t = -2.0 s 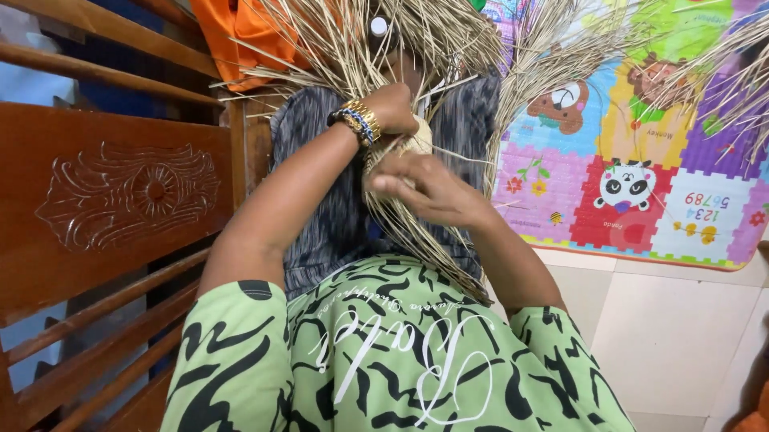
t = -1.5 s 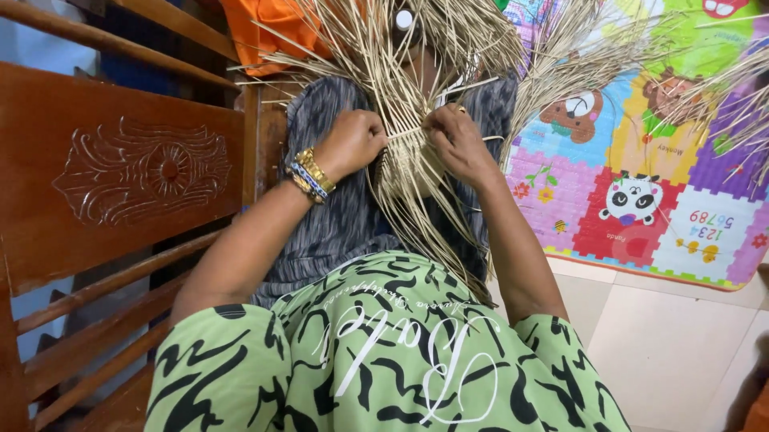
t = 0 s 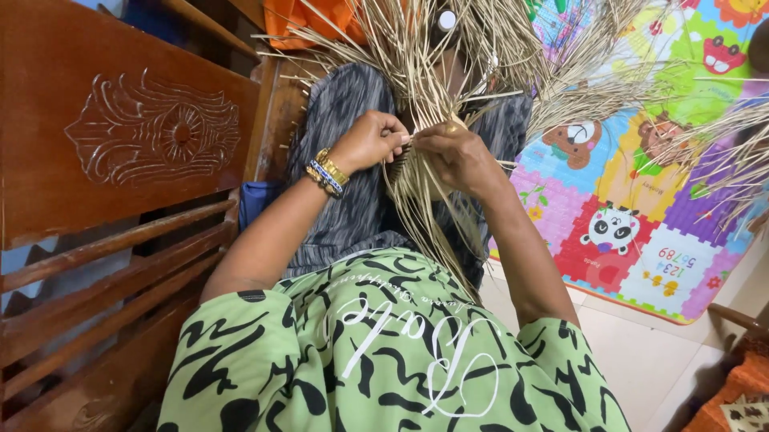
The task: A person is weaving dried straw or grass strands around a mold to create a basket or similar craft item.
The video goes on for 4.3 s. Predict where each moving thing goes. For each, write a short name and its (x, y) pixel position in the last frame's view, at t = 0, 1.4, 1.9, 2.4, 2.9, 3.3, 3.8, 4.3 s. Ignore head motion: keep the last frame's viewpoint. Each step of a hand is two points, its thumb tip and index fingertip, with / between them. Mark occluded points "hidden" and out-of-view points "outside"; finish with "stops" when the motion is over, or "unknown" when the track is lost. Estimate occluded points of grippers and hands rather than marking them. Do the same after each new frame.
partly woven straw basket on mold: (421, 168) (440, 144) (430, 147) (429, 158) (436, 149) (440, 159) stops
left hand: (401, 135)/(404, 136) (272, 135)/(268, 133) (413, 131)/(408, 123) (412, 139)/(410, 128) (450, 136)/(426, 119) (447, 138)/(419, 125) (434, 136)/(414, 129) (450, 142)/(437, 102)
right hand: (420, 152)/(415, 149) (372, 161)/(395, 133) (453, 166)/(464, 200) (426, 105)/(425, 108) (550, 56)/(486, 84) (449, 139)/(454, 129) (456, 123)/(464, 116) (452, 123)/(457, 124)

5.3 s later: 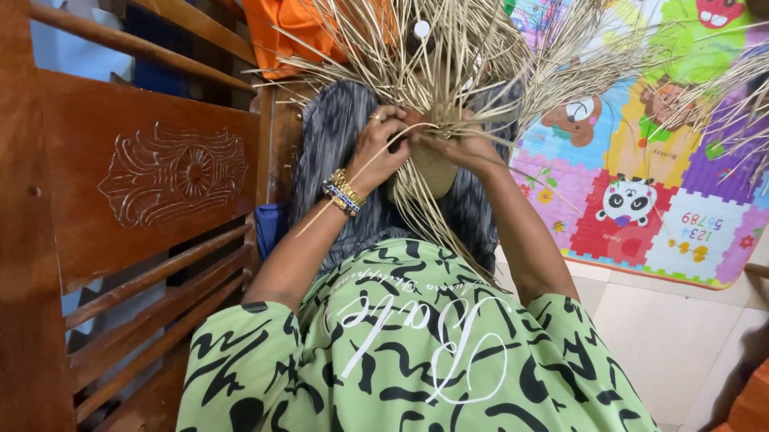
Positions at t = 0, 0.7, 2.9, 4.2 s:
partly woven straw basket on mold: (427, 163) (428, 165) (420, 167) (409, 170)
right hand: (440, 122)/(437, 115) (423, 126)/(418, 120) (431, 126)/(425, 115) (434, 133)/(441, 124)

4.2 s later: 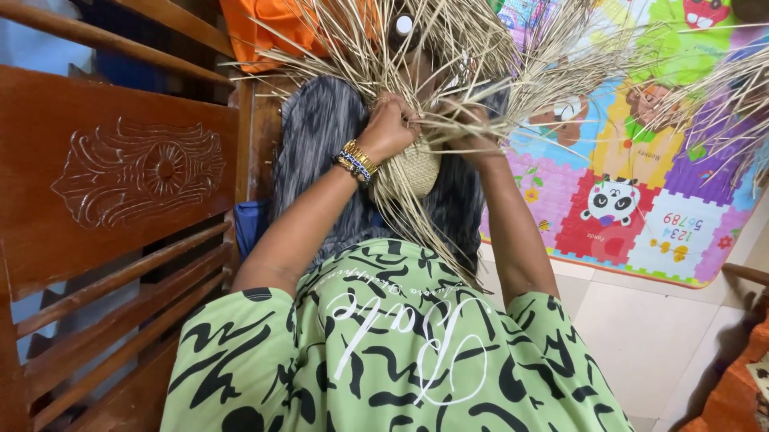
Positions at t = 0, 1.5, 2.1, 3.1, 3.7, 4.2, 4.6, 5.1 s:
partly woven straw basket on mold: (406, 166) (419, 152) (416, 152) (426, 155) (424, 165) (426, 164) (427, 159) (424, 158)
left hand: (415, 129)/(415, 125) (448, 89)/(430, 39) (455, 206)/(445, 161) (435, 90)/(433, 105) (391, 150)/(395, 151) (400, 149)/(396, 148) (399, 149)/(397, 146) (404, 141)/(400, 140)
right hand: (432, 128)/(439, 119) (523, 272)/(507, 280) (436, 131)/(440, 128) (440, 86)/(442, 96) (422, 128)/(421, 128) (401, 101)/(405, 111) (409, 88)/(415, 93) (407, 80)/(414, 80)

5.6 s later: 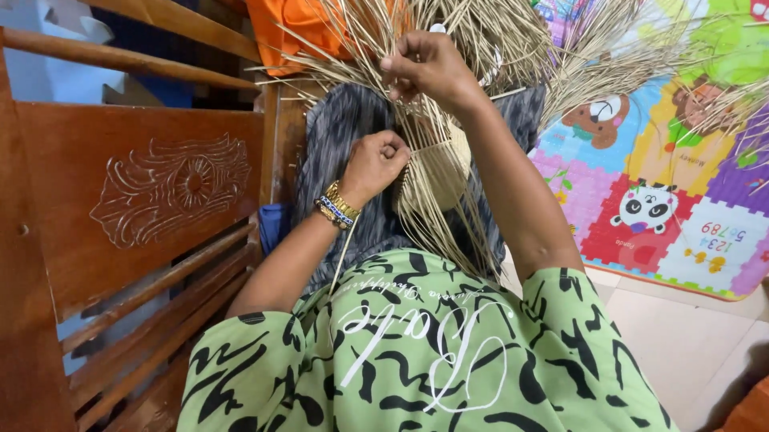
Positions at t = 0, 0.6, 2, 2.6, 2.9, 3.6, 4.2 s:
partly woven straw basket on mold: (434, 168) (424, 168) (418, 179) (413, 165) (417, 164) (418, 168) (425, 172)
left hand: (404, 151)/(403, 156) (398, 151)/(402, 148) (380, 145)/(387, 130) (231, 101)/(226, 103) (271, 170)/(262, 170) (322, 112)/(323, 116) (405, 140)/(398, 143)
right hand: (383, 60)/(393, 68) (379, 58)/(384, 66) (393, 148)/(386, 146) (387, 138)/(380, 138) (387, 143)/(383, 145) (397, 155)/(387, 139) (412, 218)/(429, 232)

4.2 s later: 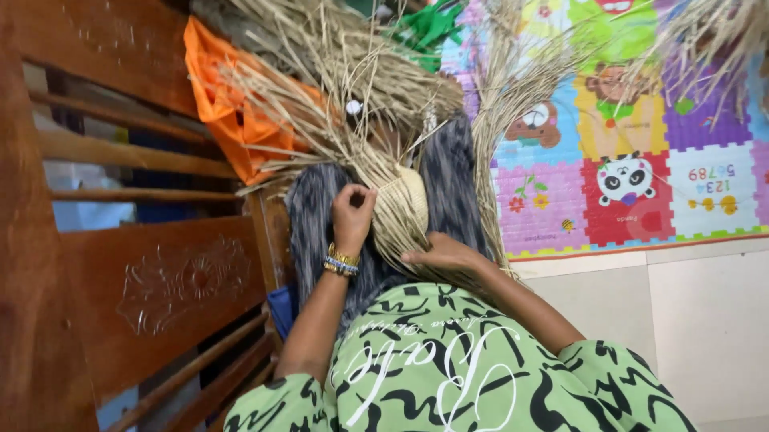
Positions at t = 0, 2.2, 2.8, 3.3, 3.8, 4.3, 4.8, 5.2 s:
partly woven straw basket on mold: (399, 210) (408, 203) (406, 201) (404, 215) (408, 214) (403, 199) (405, 200) (409, 197)
brown glass bottle with white cap: (356, 118) hidden (538, 97) (394, 175) (389, 164) (405, 239) (398, 259) (399, 273)
left hand: (373, 191)/(369, 195) (387, 202)/(386, 216) (375, 215)/(383, 229) (373, 211)/(374, 230) (373, 203)/(377, 224) (362, 204)/(381, 211) (358, 199)/(377, 204) (361, 203)/(390, 215)

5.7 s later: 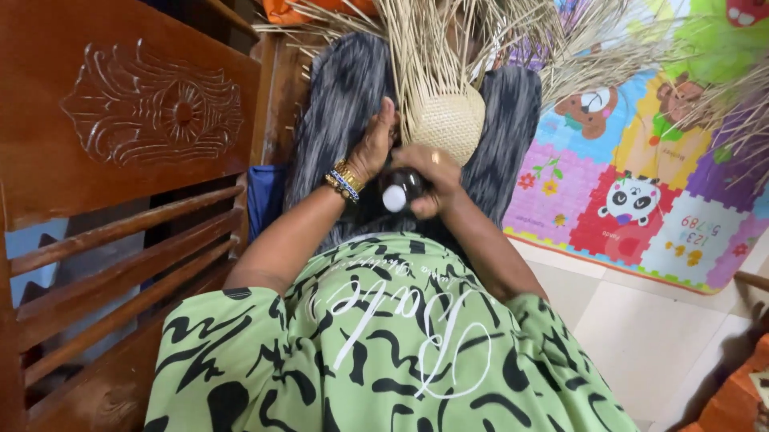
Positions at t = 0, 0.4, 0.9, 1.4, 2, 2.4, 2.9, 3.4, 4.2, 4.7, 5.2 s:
partly woven straw basket on mold: (443, 125) (443, 129) (432, 141) (439, 143) (443, 147) (444, 129) (445, 130) (451, 128) (437, 150) (444, 148) (447, 147)
brown glass bottle with white cap: (402, 190) (421, 191) (456, 112) (468, 122) (481, 77) (464, 140) (480, 138) (496, 158) (495, 78) (500, 83) (505, 83)
left hand: (385, 106)/(407, 136) (393, 108)/(400, 145) (395, 117)/(398, 144) (402, 125)/(407, 134) (405, 125)/(404, 151) (402, 120)/(404, 151) (423, 149)/(422, 149) (426, 151)/(424, 151) (412, 157)/(413, 151) (424, 155)/(422, 152) (425, 156)/(404, 166)
right hand: (410, 213)/(395, 160) (432, 217)/(413, 165) (496, 123)/(458, 114) (479, 117)/(477, 111) (525, 63)/(487, 68) (489, 155)/(461, 122) (505, 148)/(481, 124) (521, 171)/(494, 135) (536, 59)/(501, 56) (544, 74)/(507, 69) (542, 79)/(507, 67)

